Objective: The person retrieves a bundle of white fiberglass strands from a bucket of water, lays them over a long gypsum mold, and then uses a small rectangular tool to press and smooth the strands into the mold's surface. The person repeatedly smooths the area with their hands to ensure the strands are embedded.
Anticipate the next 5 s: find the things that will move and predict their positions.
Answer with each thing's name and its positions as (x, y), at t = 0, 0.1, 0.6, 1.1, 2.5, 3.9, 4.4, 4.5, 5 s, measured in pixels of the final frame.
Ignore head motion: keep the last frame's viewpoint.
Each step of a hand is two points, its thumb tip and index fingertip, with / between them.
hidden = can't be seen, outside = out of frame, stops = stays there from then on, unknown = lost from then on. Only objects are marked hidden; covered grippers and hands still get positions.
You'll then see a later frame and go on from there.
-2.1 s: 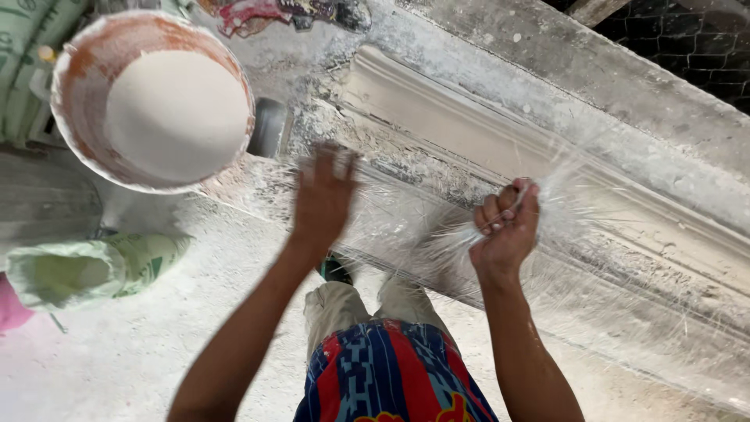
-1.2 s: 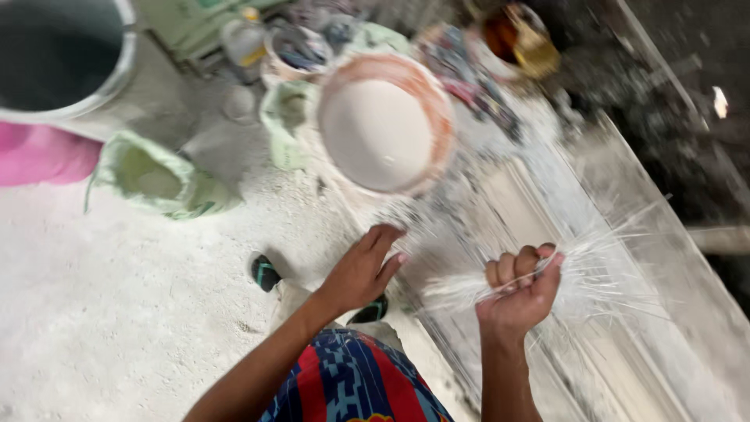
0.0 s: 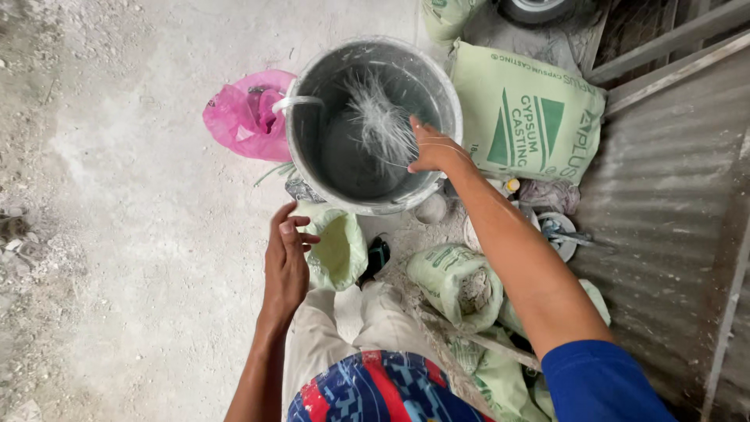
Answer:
bundle of white fiberglass strands: (382, 120) (383, 135) hidden hidden hidden hidden hidden hidden hidden
left hand: (290, 225)/(300, 212) (307, 213)/(321, 217) (394, 253)/(426, 221) outside outside outside outside outside outside
right hand: (409, 171)/(415, 117) (410, 173)/(414, 146) (403, 255)/(405, 243) outside outside outside outside outside outside

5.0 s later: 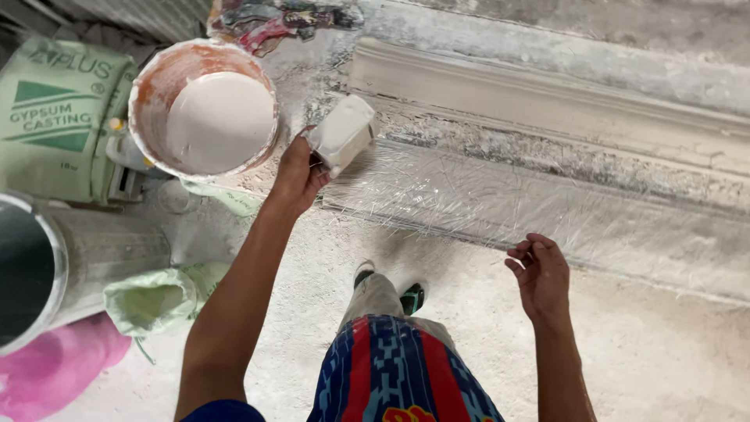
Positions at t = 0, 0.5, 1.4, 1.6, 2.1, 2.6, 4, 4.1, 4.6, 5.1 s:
small rectangular metal scoop: (343, 131) (343, 157) (528, 188) (612, 202) outside outside outside outside outside (639, 240)
left hand: (305, 134)/(322, 129) (316, 155)/(322, 142) (512, 178)/(517, 164) (593, 190)/(598, 176) outside outside outside outside outside (653, 258)/(650, 238)
right hand: (539, 244)/(531, 237) (547, 282)/(542, 273) (659, 360)/(656, 350) (737, 389)/(733, 378) outside outside outside outside outside (720, 255)/(705, 247)

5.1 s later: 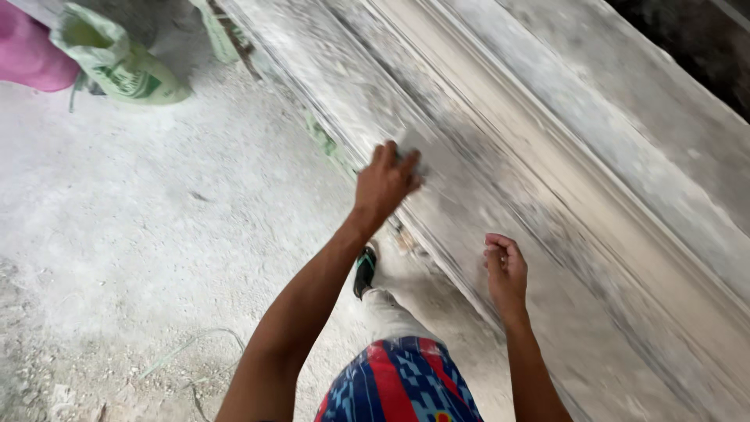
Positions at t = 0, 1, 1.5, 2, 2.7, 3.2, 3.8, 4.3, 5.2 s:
small rectangular metal scoop: (409, 152) outside outside outside outside outside (305, 37) (407, 150) outside
left hand: (415, 183)/(417, 156) outside outside outside outside outside (295, 26)/(308, 17) (399, 137)/(413, 125) outside
right hand: (490, 248)/(487, 239) (295, 13)/(298, 12) (305, 33)/(310, 33) (323, 31)/(328, 32) (341, 110)/(346, 110) (323, 126)/(331, 125) (310, 185)/(320, 185) (374, 331)/(382, 326) outside

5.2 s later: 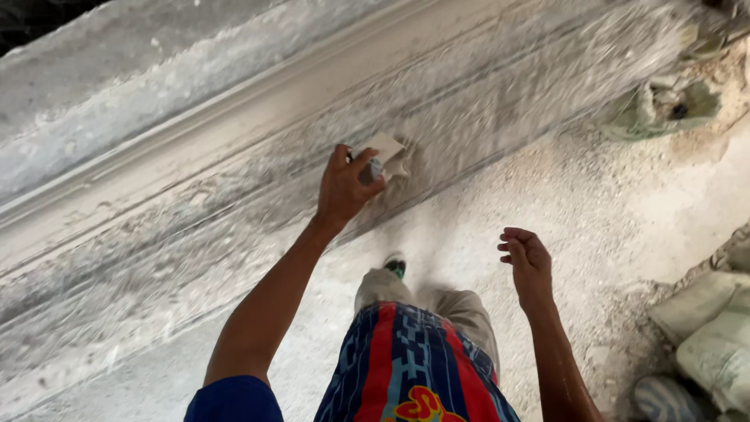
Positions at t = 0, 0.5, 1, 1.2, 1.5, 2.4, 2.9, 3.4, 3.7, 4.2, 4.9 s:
small rectangular metal scoop: (382, 155) (548, 53) outside outside (625, 21) (262, 223) (76, 326) outside outside outside outside
left hand: (382, 180)/(374, 153) (521, 104)/(517, 73) (620, 52)/(617, 20) (651, 42)/(639, 10) (605, 42)/(586, 22) (301, 216)/(267, 209) (146, 302)/(104, 301) outside outside outside outside
right hand: (511, 239)/(505, 231) (584, 133)/(578, 123) (612, 98)/(618, 69) (608, 94)/(611, 70) (619, 79)/(616, 61) (392, 187)/(378, 171) (238, 233)/(225, 218) (12, 347)/outside outside outside outside

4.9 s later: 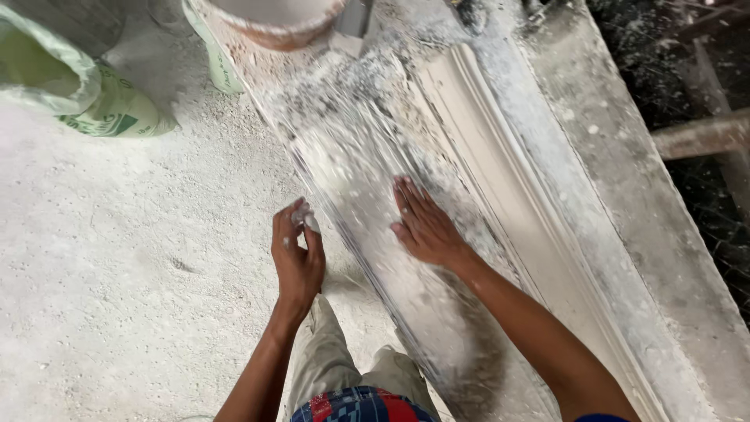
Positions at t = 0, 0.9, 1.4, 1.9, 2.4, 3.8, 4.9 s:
left hand: (310, 218)/(307, 204) outside outside outside outside outside outside
right hand: (394, 222)/(398, 183) outside outside outside outside outside outside

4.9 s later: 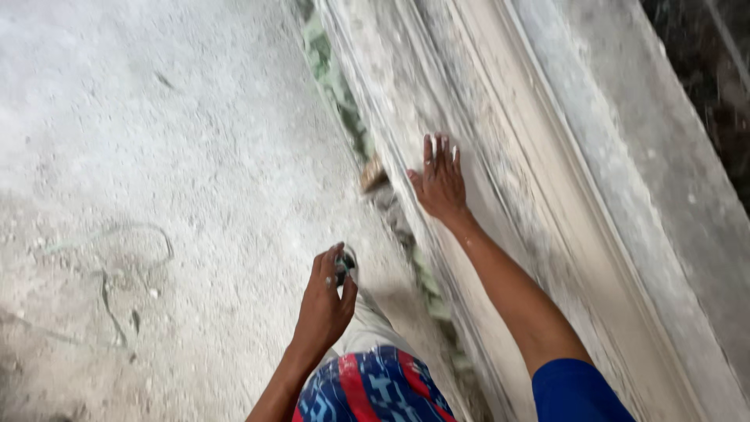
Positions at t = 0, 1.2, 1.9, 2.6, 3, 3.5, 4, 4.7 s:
left hand: (352, 279)/(342, 245) outside outside outside outside outside (405, 85)/(417, 100) (474, 245)/(486, 257)
right hand: (408, 174)/(429, 139) outside outside outside outside outside/(360, 3) (373, 74)/(396, 98) (446, 225)/(467, 250)

